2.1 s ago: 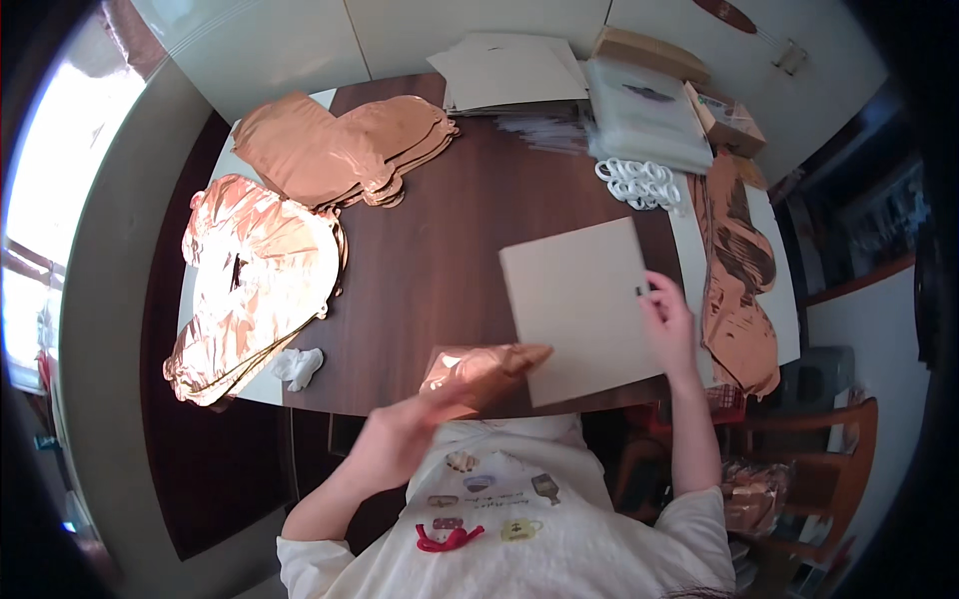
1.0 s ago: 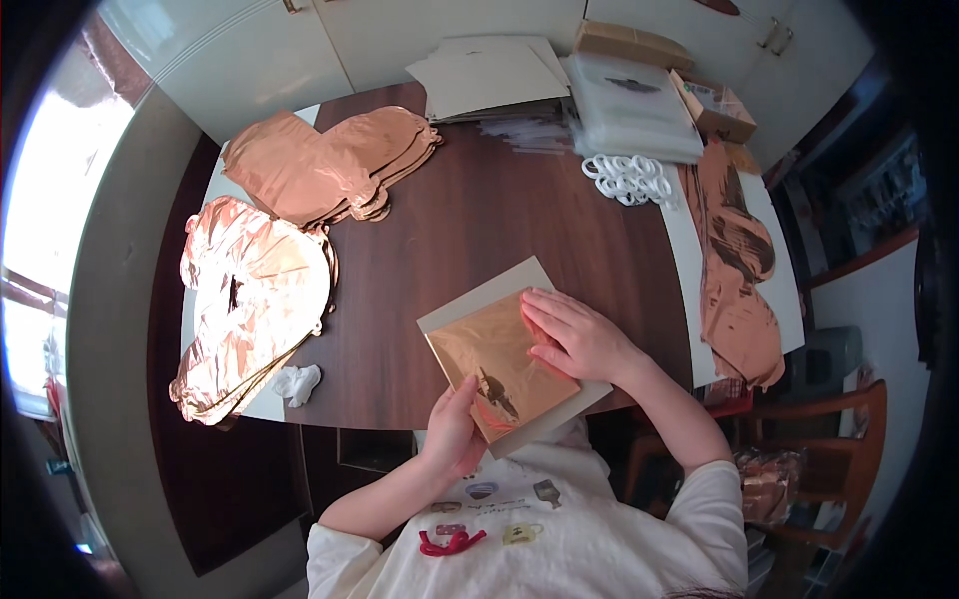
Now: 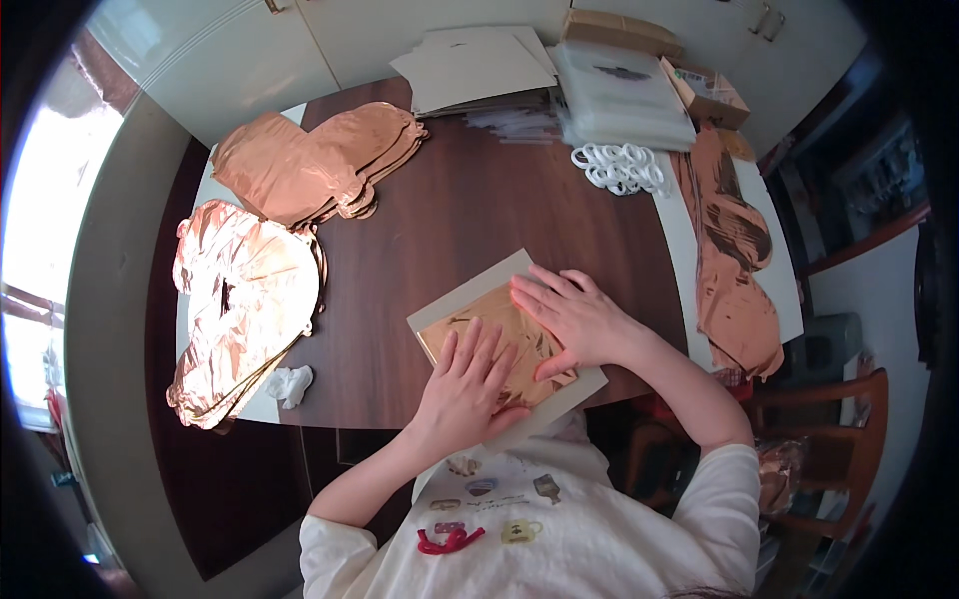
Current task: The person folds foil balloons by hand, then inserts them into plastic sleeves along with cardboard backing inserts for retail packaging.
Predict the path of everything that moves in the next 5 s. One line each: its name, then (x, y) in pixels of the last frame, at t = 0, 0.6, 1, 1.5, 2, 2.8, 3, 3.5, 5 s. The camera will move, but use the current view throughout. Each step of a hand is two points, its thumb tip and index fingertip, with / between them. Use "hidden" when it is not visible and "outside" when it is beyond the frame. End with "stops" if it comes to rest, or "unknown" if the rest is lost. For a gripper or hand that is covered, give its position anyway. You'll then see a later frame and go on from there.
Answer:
folded rose-gold foil balloon: (498, 353) (496, 354) (496, 358) (499, 358) (502, 358) (460, 393) (448, 389) (472, 397) (433, 395)
cardboard backing insert: (506, 349) (506, 350) (509, 350) (506, 351) (507, 349) (465, 385) (457, 379) (472, 376) (443, 388)
left hand: (520, 407)/(509, 344) (504, 419)/(473, 325) (474, 418)/(422, 323) (491, 402)/(480, 348) (502, 428)/(484, 339) (455, 424)/(468, 410) (447, 416)/(461, 403) (468, 415)/(480, 404) (432, 428)/(436, 421)
right hand: (537, 375)/(518, 289) (575, 385)/(519, 290) (581, 385)/(520, 290) unknown

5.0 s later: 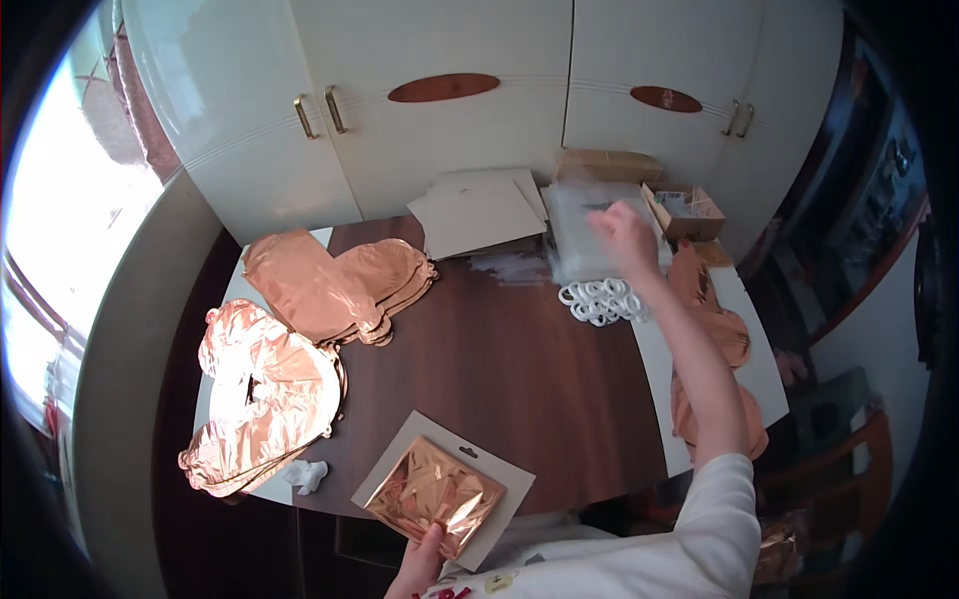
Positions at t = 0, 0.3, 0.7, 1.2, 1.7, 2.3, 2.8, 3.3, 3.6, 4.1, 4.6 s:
folded rose-gold foil balloon: (435, 496) (415, 495) (404, 490) (421, 494) (431, 494) (438, 497) (435, 495) (435, 495) (436, 493) (440, 490) (452, 484)
cardboard backing insert: (444, 490) (427, 487) (408, 480) (424, 486) (432, 486) (440, 488) (439, 487) (438, 488) (440, 484) (451, 478) (456, 474)
clear plastic sleeve with warning text: (593, 225) (527, 370) (513, 388) (491, 388) (488, 395) (483, 397) (478, 401) (470, 400) (464, 406) (465, 431) (466, 445)
left hand: (431, 523)/(436, 518) (420, 528)/(421, 512) (415, 517)/(417, 503) (431, 526)/(435, 514) (441, 525)/(441, 510) (445, 526)/(447, 514) (439, 521)/(448, 512) (438, 525)/(441, 514) (442, 522)/(449, 513) (454, 514)/(470, 507) (445, 538)/(455, 537)
right hand: (591, 227)/(592, 228) (485, 379)/(491, 360) (475, 413)/(475, 394) (457, 412)/(461, 410) (440, 415)/(449, 410) (431, 420)/(436, 415) (427, 425)/(429, 420) (424, 429)/(429, 427) (427, 438)/(427, 435) (448, 467)/(446, 464) (462, 489)/(459, 482)

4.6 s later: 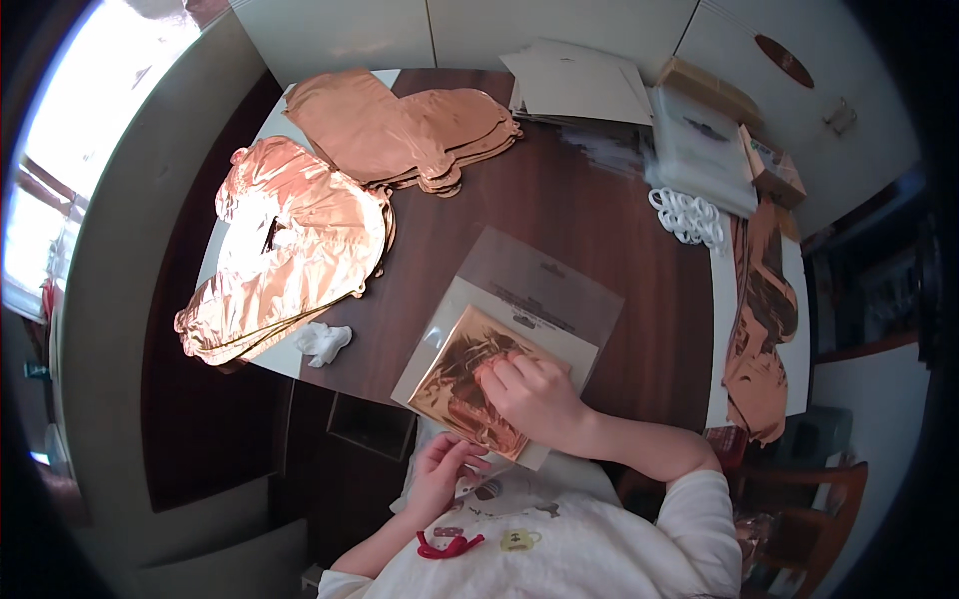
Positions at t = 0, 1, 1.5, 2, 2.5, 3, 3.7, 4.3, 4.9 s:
folded rose-gold foil balloon: (489, 382) (498, 366) (510, 350) (511, 351) (506, 349) (511, 348) (502, 343) (502, 340) (506, 313)
cardboard backing insert: (496, 370) (503, 359) (513, 345) (515, 345) (511, 345) (514, 344) (504, 337) (502, 336) (507, 307)
clear plastic sleeve with warning text: (515, 338) (516, 338) (517, 336) (515, 342) (510, 343) (514, 342) (503, 341) (502, 342) (504, 316)
left hand: (462, 442)/(473, 443) (477, 424)/(485, 430) (488, 412)/(493, 415) (486, 413)/(493, 415) (486, 413)/(492, 414) (490, 450)/(505, 415) (483, 450)/(508, 412) (453, 397)/(458, 362) (482, 411)/(489, 387)
right hand: (498, 390)/(498, 381) (503, 390)/(507, 386) (512, 401)/(512, 394) (518, 416)/(516, 405) (532, 424)/(525, 411) (520, 422)/(512, 393) (526, 408)/(528, 366) (542, 399)/(541, 379) (531, 379)/(524, 367)

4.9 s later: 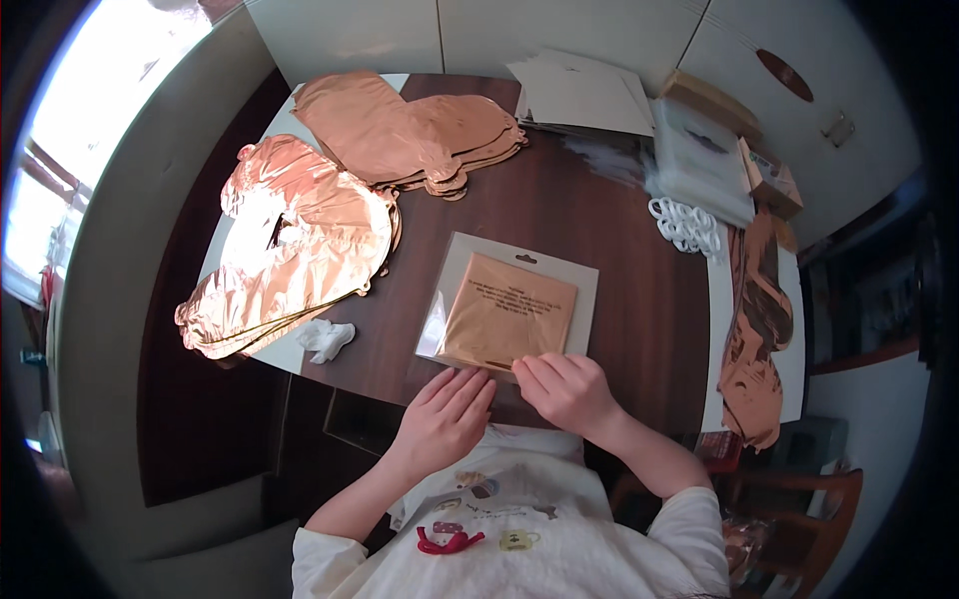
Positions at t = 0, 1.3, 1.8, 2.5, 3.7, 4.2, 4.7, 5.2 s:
folded rose-gold foil balloon: (508, 314) (515, 313) (517, 314) (512, 320) (515, 321) (523, 326) (531, 337) (531, 337)
cardboard backing insert: (509, 308) (522, 311) (523, 312) (523, 314) (526, 316) (528, 320) (528, 330) (528, 330)
clear plastic sleeve with warning text: (506, 317) (516, 318) (517, 319) (517, 323) (521, 323) (525, 328) (528, 337) (528, 337)
left hand: (482, 410)/(490, 386) (525, 366)/(507, 298) (532, 361)/(511, 295) (527, 362)/(513, 305) (477, 340)/(500, 268) (478, 373)/(496, 272) (477, 392)/(490, 284) (470, 396)/(488, 283)
right hand: (532, 380)/(525, 367) (527, 380)/(521, 368) (528, 376)/(524, 365) (500, 306)/(501, 257) (489, 352)/(507, 251) (519, 370)/(521, 283) (566, 403)/(568, 292) (559, 406)/(554, 334)

